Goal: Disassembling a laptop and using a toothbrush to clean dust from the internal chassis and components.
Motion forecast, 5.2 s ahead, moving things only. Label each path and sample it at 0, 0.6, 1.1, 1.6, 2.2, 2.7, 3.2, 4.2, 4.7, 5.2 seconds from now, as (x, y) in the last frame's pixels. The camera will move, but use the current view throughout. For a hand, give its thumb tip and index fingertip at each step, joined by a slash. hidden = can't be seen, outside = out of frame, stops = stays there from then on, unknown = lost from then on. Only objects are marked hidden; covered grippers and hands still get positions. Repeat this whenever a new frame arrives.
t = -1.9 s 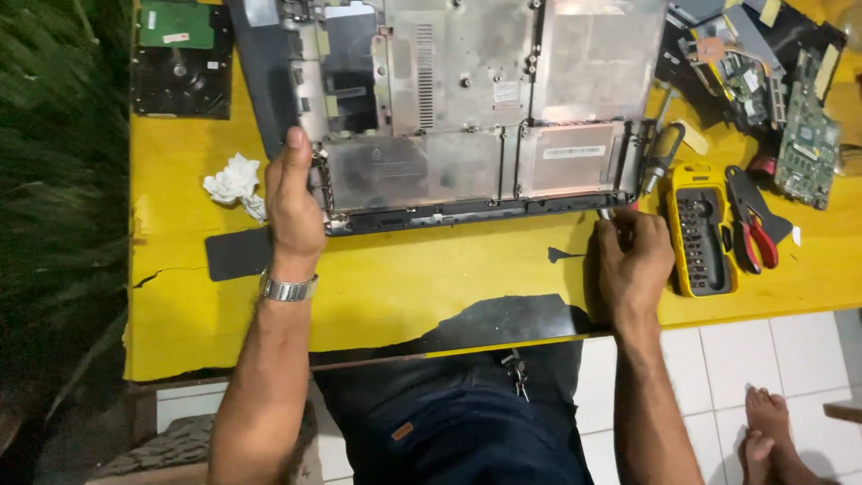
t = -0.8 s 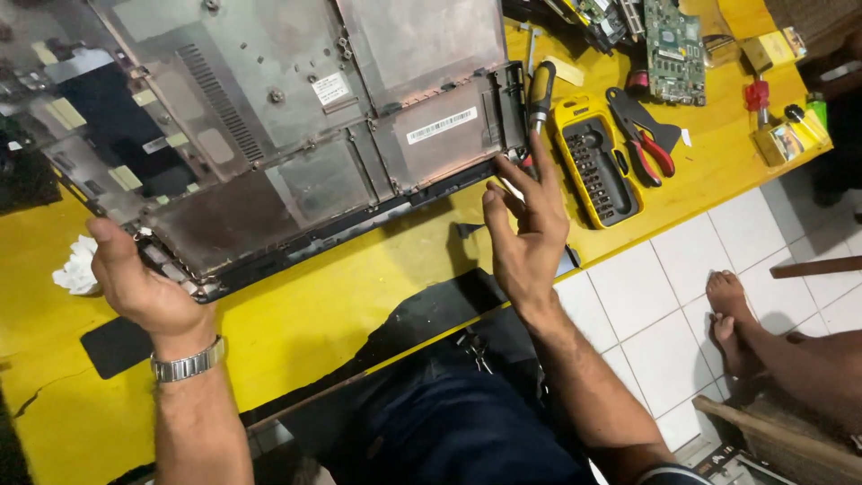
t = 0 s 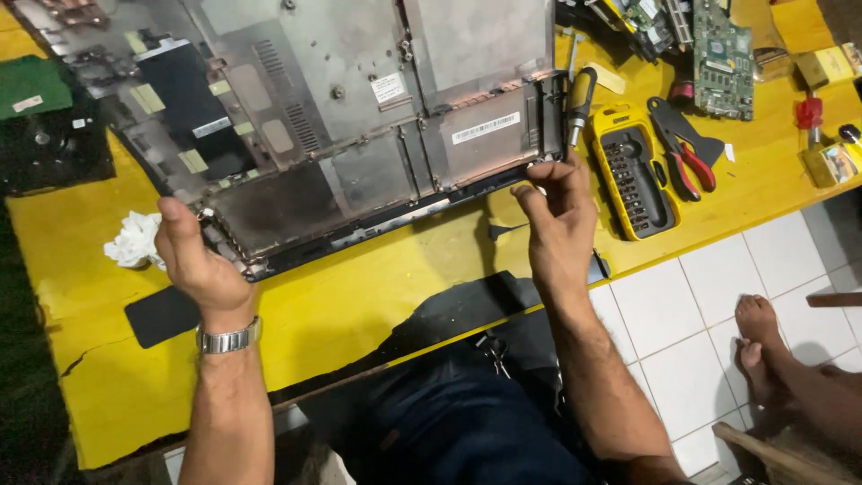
laptop bottom chassis: (337, 94) (355, 103) (358, 99) (358, 110) (353, 167) (393, 213) (413, 214) (373, 214) (369, 220) (361, 221)
black and yellow ratchet screwdriver: (580, 105) (580, 105) (580, 105) (580, 105) (580, 105) (580, 105) (580, 105) (594, 69) (461, 238) (457, 240)
left hand: (170, 208)/(199, 245) (225, 204)/(235, 179) (218, 198)/(228, 173) (218, 201)/(218, 179) (204, 244)/(245, 256) (231, 306)/(253, 357) (260, 300)/(249, 285) (276, 321)/(262, 302) (406, 312)/(394, 295) (407, 310)/(393, 294)
right hand: (521, 190)/(530, 175) (525, 190)/(520, 167) (535, 187)/(527, 165) (526, 189)/(523, 166) (508, 220)/(506, 207) (533, 260)/(533, 256) (563, 247)/(556, 243) (623, 37)/(630, 54) (452, 238)/(463, 225) (448, 238)/(461, 229)

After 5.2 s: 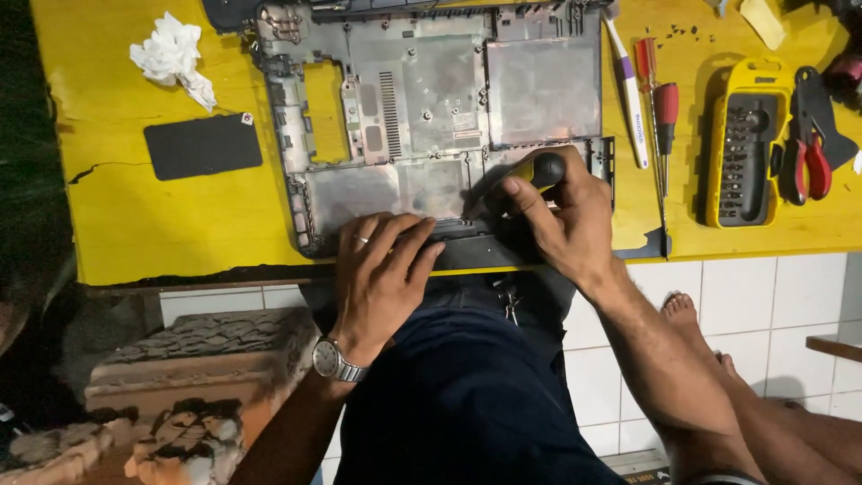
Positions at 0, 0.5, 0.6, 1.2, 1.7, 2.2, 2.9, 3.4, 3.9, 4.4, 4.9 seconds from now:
black and yellow ratchet screwdriver: (520, 182) (522, 184) (519, 180) (513, 178) (512, 178) (513, 179) (630, 163) (726, 126) (665, 164) (621, 185) (618, 202)
long black speaker bar: (458, 226) (458, 226) (458, 226) (458, 226) (458, 226) (473, 227) (485, 225) (491, 194) outside outside outside
left hand: (444, 243)/(434, 222) (443, 240)/(434, 221) (445, 241)/(435, 222) (444, 241)/(434, 222) (465, 234)/(459, 220) (461, 229)/(453, 232) (472, 224)/(463, 227) (464, 200)/(466, 207) (508, 15)/outside outside outside
right hand: (515, 177)/(533, 171) (525, 173)/(537, 177) (514, 161)/(523, 173) (509, 154)/(517, 154) (511, 151)/(516, 152) (514, 153)/(516, 155) (654, 141)/(660, 127) (744, 129)/(765, 133) (659, 178)/(679, 179) (652, 188)/(660, 180) (613, 134)/(630, 122)

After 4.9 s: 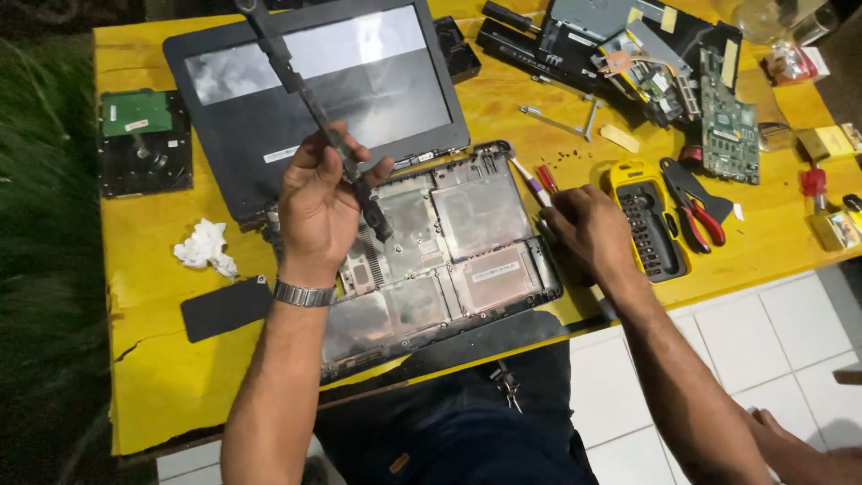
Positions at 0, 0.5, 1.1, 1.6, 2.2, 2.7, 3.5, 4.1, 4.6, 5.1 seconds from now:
long black speaker bar: (317, 115) (344, 122) (209, 196) (162, 239) (176, 227) (187, 227) (185, 223) (218, 212) (166, 286) (173, 305)
purple and white toothbrush: (537, 189) (567, 170) (371, 279) (316, 306) (312, 285) (313, 301) (327, 240) (318, 197) (232, 241) (212, 155)
left hand: (334, 152)/(342, 124) (343, 159)/(362, 139) (202, 207)/(221, 178) (152, 239)/(163, 206) (160, 232)/(184, 199) (169, 228)/(194, 196) (191, 254)/(215, 229) (231, 266)/(251, 244) (173, 325)/(198, 301) (177, 339)/(198, 317)
right hand: (545, 213)/(555, 203) (567, 197)/(581, 193) (392, 297)/(381, 276) (345, 305)/(330, 293) (338, 281)/(322, 270) (334, 295)/(319, 287) (353, 240)/(339, 228) (343, 203)/(335, 187) (255, 239)/(235, 224) (244, 167)/(217, 152)

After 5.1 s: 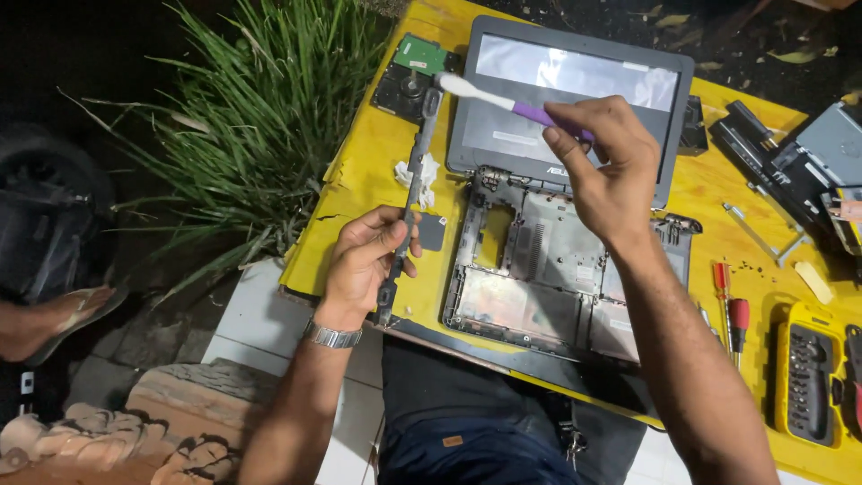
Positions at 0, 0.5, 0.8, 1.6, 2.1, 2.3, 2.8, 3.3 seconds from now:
long black speaker bar: (411, 199) (419, 201) (421, 204) (432, 205) (434, 204) (437, 200) (451, 187) (469, 191)
purple and white toothbrush: (519, 108) (509, 138) (547, 107) (546, 130) (541, 140) (573, 121) (530, 180) (554, 168)
left hand: (402, 225)/(415, 218) (410, 227)/(419, 222) (413, 231)/(422, 225) (422, 231)/(431, 225) (425, 230)/(434, 224) (430, 223)/(440, 219) (445, 213)/(447, 203) (459, 210)/(457, 201)
right hand: (549, 126)/(549, 106) (540, 156)/(540, 136) (572, 136)/(577, 116) (576, 150)/(579, 133) (569, 160)/(574, 139) (594, 153)/(597, 134) (561, 201)/(562, 183) (587, 179)/(588, 165)

